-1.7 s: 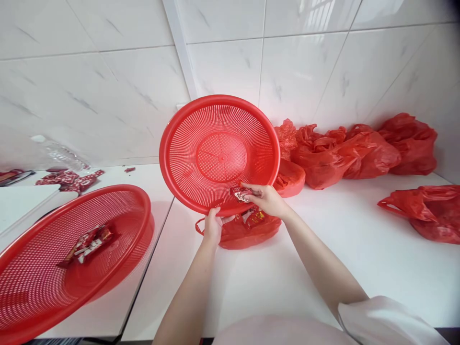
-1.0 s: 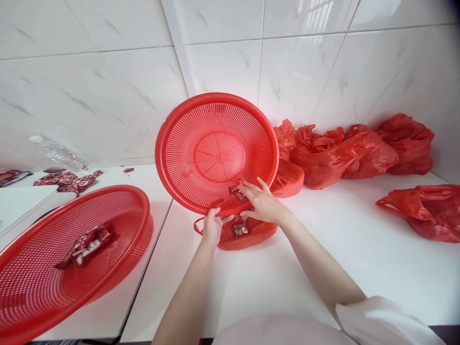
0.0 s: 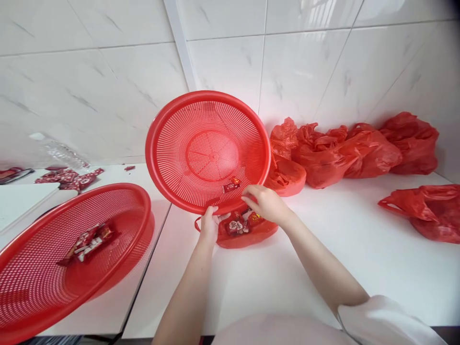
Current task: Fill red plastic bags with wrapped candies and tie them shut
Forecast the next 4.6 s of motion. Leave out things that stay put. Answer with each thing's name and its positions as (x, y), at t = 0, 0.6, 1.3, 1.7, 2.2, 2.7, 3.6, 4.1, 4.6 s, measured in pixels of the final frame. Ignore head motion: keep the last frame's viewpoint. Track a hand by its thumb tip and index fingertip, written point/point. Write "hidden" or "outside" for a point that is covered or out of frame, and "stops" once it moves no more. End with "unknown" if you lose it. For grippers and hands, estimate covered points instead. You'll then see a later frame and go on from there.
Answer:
red plastic colander: (208, 153) (221, 155) (198, 156) (197, 151) (250, 87) (286, 76) (254, 85) (117, 188) (14, 298)
red plastic colander: (70, 256) (70, 256) (70, 256) (70, 256) (70, 256) (61, 260) (188, 187) (200, 183) (210, 179)
small red candy packet: (231, 185) (236, 206) (246, 208) stops
left hand: (218, 206)/(219, 205) (223, 208)/(225, 203) (210, 206)/(211, 205) (208, 206)/(210, 205) (175, 208)/(164, 209) (153, 212)/(157, 209) (187, 208)/(193, 218) unknown
right hand: (244, 198)/(242, 197) (242, 206)/(232, 205) (246, 215)/(238, 211) (247, 191)/(245, 190) (295, 163)/(287, 162) (315, 156)/(302, 154) (307, 159)/(293, 160) (224, 203)/(212, 207) (121, 253)/(128, 263)

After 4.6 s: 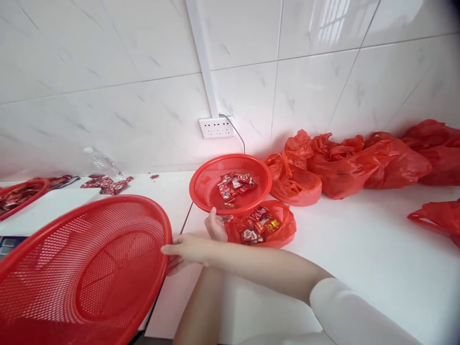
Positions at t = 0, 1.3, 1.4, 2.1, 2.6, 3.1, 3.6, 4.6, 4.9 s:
red plastic colander: (83, 273) (88, 269) (88, 269) (88, 269) (88, 269) (88, 269) (78, 269) (108, 235) (108, 235)
red plastic colander: (231, 185) (209, 181) stops
red plastic bag: (261, 225) (259, 228) (257, 228) (257, 222) (262, 221) (281, 213) (286, 217) stops
left hand: (213, 207)/(227, 216) (201, 204)/(206, 204) (201, 203)/(207, 205) (230, 214)/(227, 217) (231, 215)/(226, 219) (176, 214)/(163, 203) (162, 243)/(132, 247) (226, 191)/(228, 193) (233, 196)/(225, 200)
right hand: (154, 247)/(159, 258) (250, 240)/(251, 247) (265, 229)/(264, 236) (269, 215)/(266, 214) (294, 204)/(286, 199) (333, 163)/(333, 160) (323, 168)/(321, 166) (303, 175)/(300, 171) (308, 170)/(303, 165)

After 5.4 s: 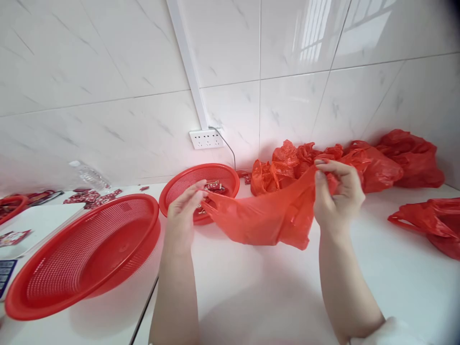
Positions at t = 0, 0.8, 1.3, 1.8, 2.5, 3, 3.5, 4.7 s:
red plastic bag: (264, 217) (241, 241) (243, 237) (239, 235) (244, 233) (250, 239) (256, 221) (348, 243)
left hand: (204, 195)/(208, 195) (245, 204)/(250, 219) (230, 196)/(245, 194) (229, 194)/(241, 195) (233, 199)/(242, 192) (233, 202)/(243, 195) (217, 210)/(221, 220) (229, 225)/(227, 218)
right hand: (318, 174)/(317, 168) (255, 206)/(241, 202) (276, 182)/(269, 183) (265, 223)/(257, 226) (254, 218)/(243, 184) (255, 197)/(257, 199) (283, 190)/(283, 187) (360, 217)/(345, 212)

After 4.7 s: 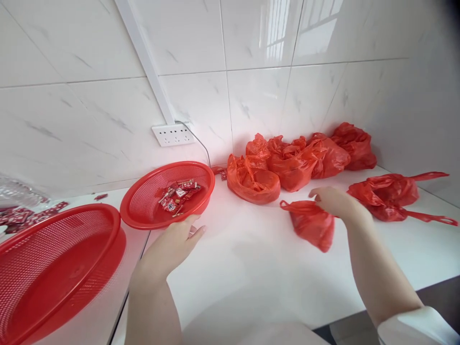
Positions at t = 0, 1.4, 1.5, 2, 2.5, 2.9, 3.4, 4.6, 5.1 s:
red plastic bag: (313, 224) (358, 211) stops
red plastic bag: (257, 149) (258, 158) (258, 159) (257, 159) (256, 158) (255, 163) (215, 185) (232, 246) (237, 251)
left hand: (202, 226)/(201, 219) (205, 224)/(205, 219) (206, 225)/(206, 220) (204, 226)/(204, 218) (214, 223)/(216, 216) (221, 233)/(223, 223) (233, 208)/(190, 179) (205, 250)/(198, 224) (232, 254)/(238, 251)
right hand: (320, 201)/(309, 198) (273, 172)/(263, 172) (278, 166)/(272, 162) (262, 167)/(261, 167) (264, 150)/(261, 142) (259, 165)/(257, 161) (253, 207)/(235, 193) (237, 221)/(235, 214) (244, 261)/(251, 271)

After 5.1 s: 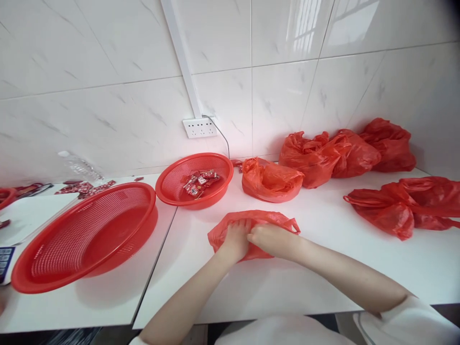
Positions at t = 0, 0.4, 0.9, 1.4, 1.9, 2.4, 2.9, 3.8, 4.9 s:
red plastic colander: (195, 179) (195, 179) (195, 179) (195, 179) (195, 179) (195, 179) (194, 180) (215, 159) (192, 162)
red plastic bag: (250, 233) (248, 227) (243, 225) (240, 226) (237, 227) (233, 228) (238, 227) (237, 219) (237, 219)
long red and white candy packet: hidden hidden hidden hidden hidden hidden hidden (210, 191) (199, 193)
small white and red candy packet: hidden hidden hidden hidden hidden hidden hidden (230, 194) (219, 192)
left hand: (245, 235)/(251, 234) (222, 238)/(228, 226) (235, 240)/(227, 228) (230, 241)/(224, 234) (229, 242)/(236, 223) (215, 208)/(221, 207) (190, 199)/(194, 194) (222, 210)/(222, 204) (212, 207)/(212, 203)
right hand: (256, 242)/(262, 250) (277, 227)/(277, 227) (266, 225)/(266, 221) (261, 226)/(265, 229) (256, 239)/(239, 220) (252, 238)/(243, 216) (243, 212)/(242, 201) (239, 201)/(236, 192) (243, 186)/(238, 190)

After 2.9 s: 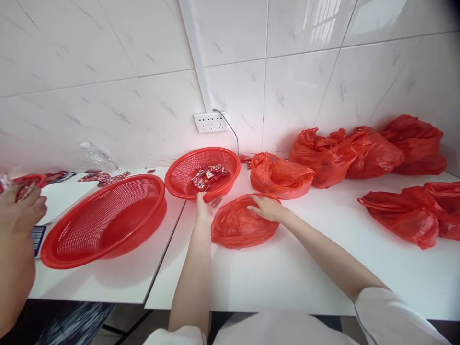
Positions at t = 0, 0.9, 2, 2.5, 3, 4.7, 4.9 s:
red plastic colander: (203, 173) (224, 153) (201, 155) (201, 155) (205, 153) hidden (194, 150)
red and white candy packet: hidden (249, 179) (254, 184) (249, 197) (244, 213) hidden (233, 217)
long red and white candy packet: hidden (218, 185) (207, 186) (204, 187) (207, 186) (243, 210) (246, 216)
small white and red candy packet: hidden (238, 189) (227, 187) (226, 188) (229, 188) hidden (223, 186)
left hand: (199, 192)/(202, 188) (229, 204)/(230, 198) (219, 201)/(220, 197) stops
right hand: (249, 207)/(249, 196) (246, 196)/(243, 187) (251, 181)/(246, 185) (244, 200)/(245, 203) (244, 215)/(243, 219) (240, 208)/(240, 202) (239, 202)/(238, 203)

